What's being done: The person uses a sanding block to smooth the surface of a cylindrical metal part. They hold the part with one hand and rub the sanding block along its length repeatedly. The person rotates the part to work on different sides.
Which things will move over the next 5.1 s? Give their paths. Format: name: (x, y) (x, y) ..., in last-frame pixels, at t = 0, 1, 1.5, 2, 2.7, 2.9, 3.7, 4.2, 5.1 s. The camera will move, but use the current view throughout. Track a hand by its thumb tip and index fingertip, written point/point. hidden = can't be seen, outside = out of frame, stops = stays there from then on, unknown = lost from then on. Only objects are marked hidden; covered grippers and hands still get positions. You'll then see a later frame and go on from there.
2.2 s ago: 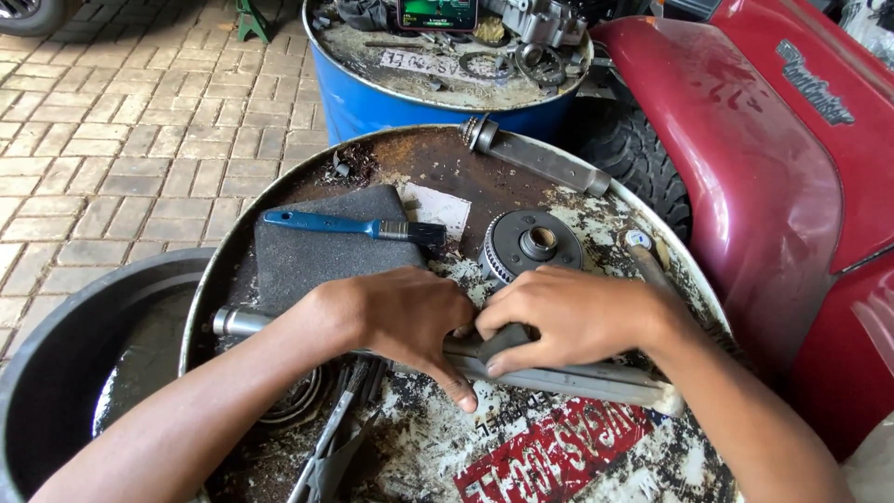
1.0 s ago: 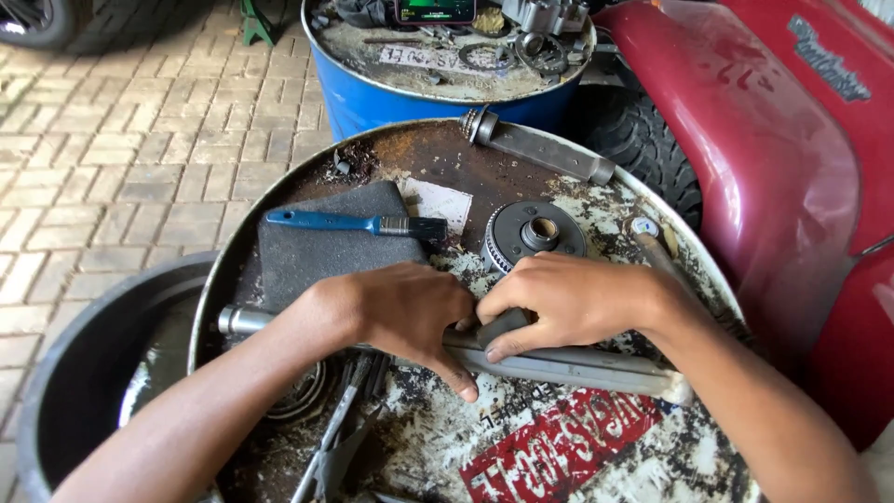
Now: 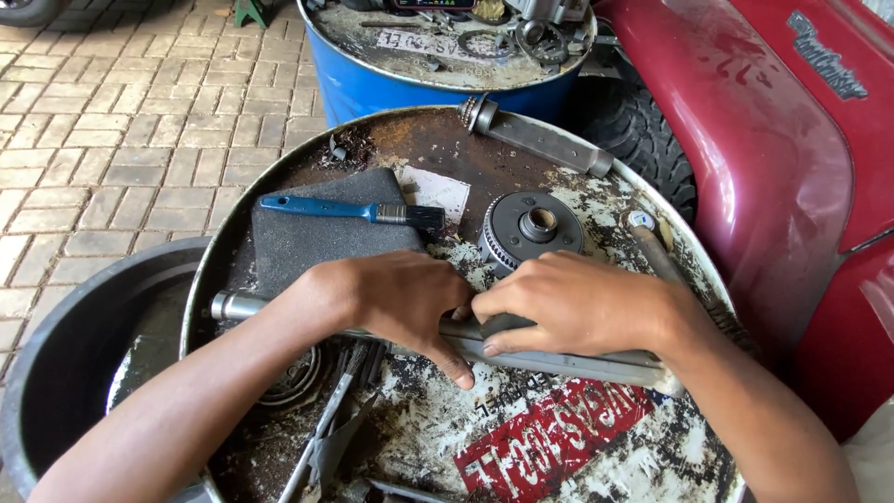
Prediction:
small dark gray sanding pad: (503, 326) (506, 327) (510, 331) (510, 339) (511, 347) (520, 340) (530, 331) (509, 329) (517, 334)
right hand: (485, 344)/(495, 344) (500, 336)/(487, 331) (493, 337)/(517, 344) (493, 345)/(527, 357) (490, 356)/(533, 365) (499, 359)/(546, 360) (511, 347)/(515, 343) (494, 347)/(500, 339) (496, 366)/(511, 342)

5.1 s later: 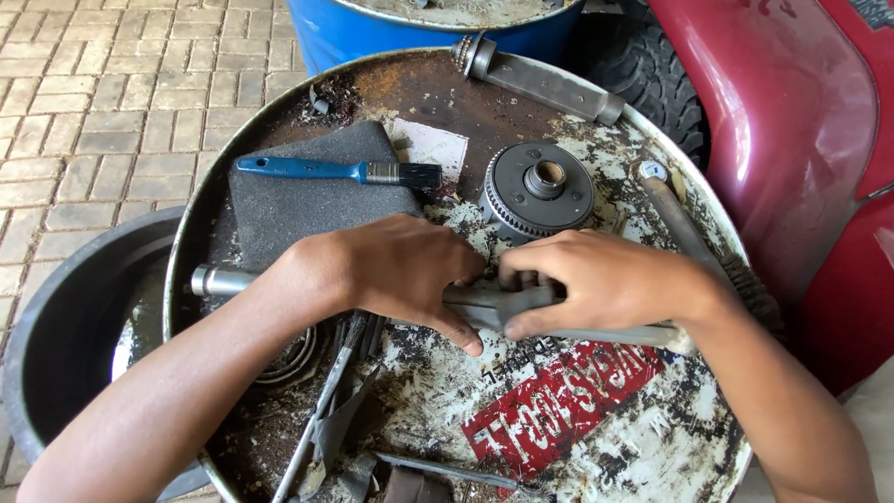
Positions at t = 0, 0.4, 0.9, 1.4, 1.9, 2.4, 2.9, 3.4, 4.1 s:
small dark gray sanding pad: (525, 302) (525, 300) (537, 293) (539, 295) (516, 302) (494, 306) (535, 254) (506, 286) (534, 307)
right hand: (504, 336)/(517, 310) (501, 334)/(503, 309) (506, 320)/(499, 294) (511, 327)/(500, 295) (500, 337)/(502, 312) (478, 352)/(510, 301) (522, 254)/(515, 257) (537, 307)/(479, 273) (528, 311)/(522, 315)

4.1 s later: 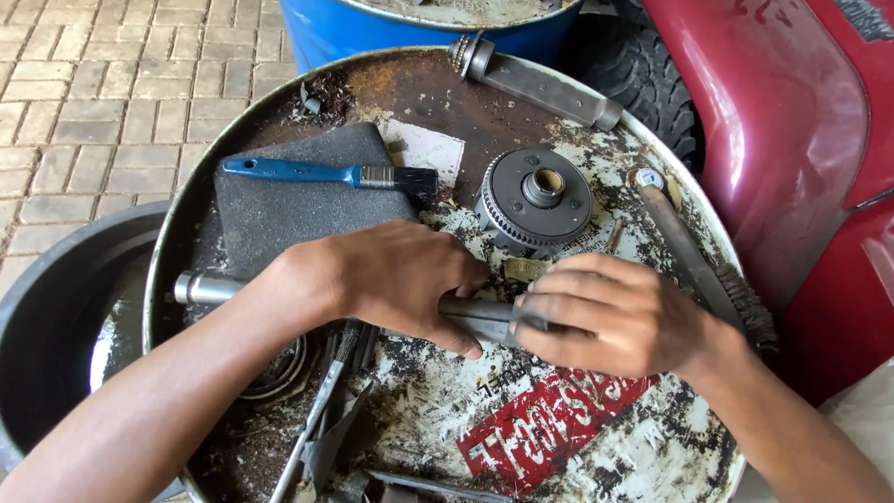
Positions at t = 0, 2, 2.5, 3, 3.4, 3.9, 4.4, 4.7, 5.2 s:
small dark gray sanding pad: (529, 323) (549, 332) (549, 334) (553, 327) (565, 310) (543, 335) (536, 317) (532, 339) (535, 307)
right hand: (523, 326)/(517, 332) (523, 341)/(519, 344) (525, 342)/(526, 348) (528, 337)/(528, 340) (539, 328)/(531, 329) (535, 335)/(533, 341) (532, 333)/(529, 326) (529, 348)/(524, 339) (529, 327)/(529, 317)

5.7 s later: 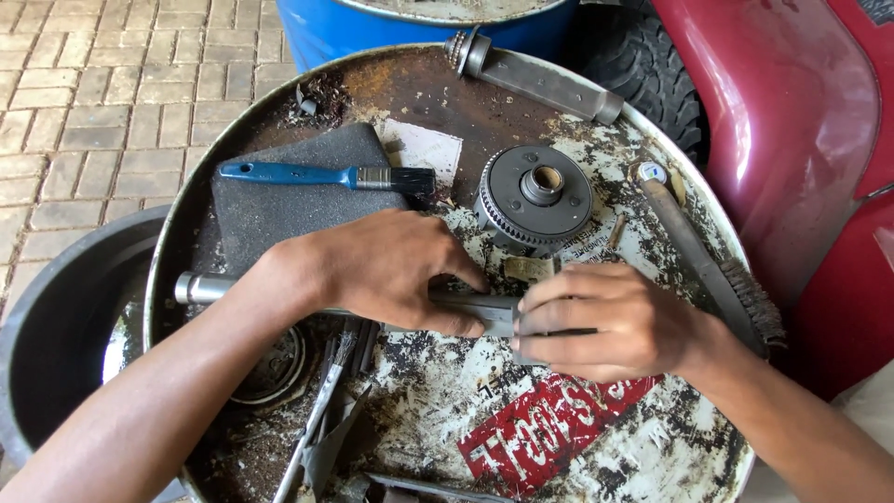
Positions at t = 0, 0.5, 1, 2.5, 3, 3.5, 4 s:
small dark gray sanding pad: (532, 341) (530, 323) (530, 311) (541, 333) (544, 293) (542, 339) (533, 301)
right hand: (522, 344)/(520, 345) (518, 331)/(518, 330) (520, 321)/(520, 319) (520, 335)/(526, 339) (528, 303)/(535, 309) (524, 333)/(531, 345) (519, 319)/(525, 320)

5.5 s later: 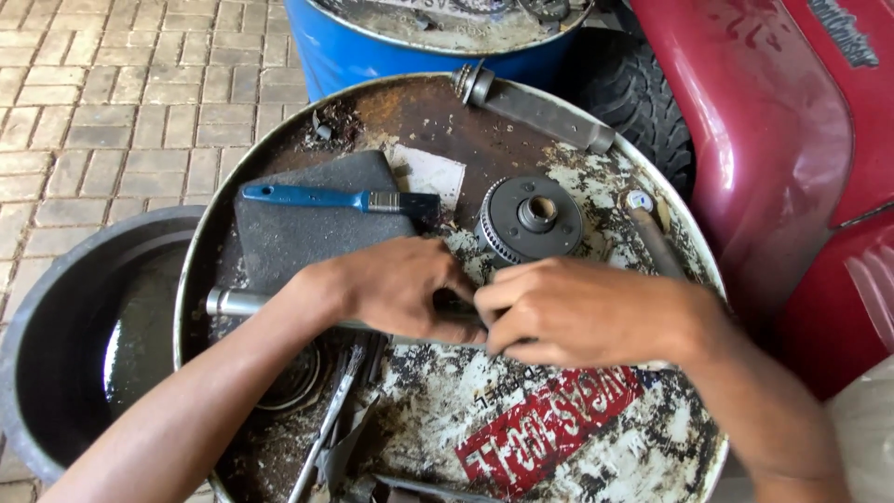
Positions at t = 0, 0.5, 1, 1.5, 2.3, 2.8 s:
small dark gray sanding pad: (499, 319) (547, 302) (523, 327) (529, 314) (525, 319) (525, 309)
left hand: (478, 347)/(489, 317) (497, 352)/(493, 326) stops
right hand: (507, 365)/(492, 356) (539, 323)/(519, 326) (540, 326)/(511, 342) (523, 325)/(499, 311) (518, 331)/(507, 332) (512, 324)/(485, 301)

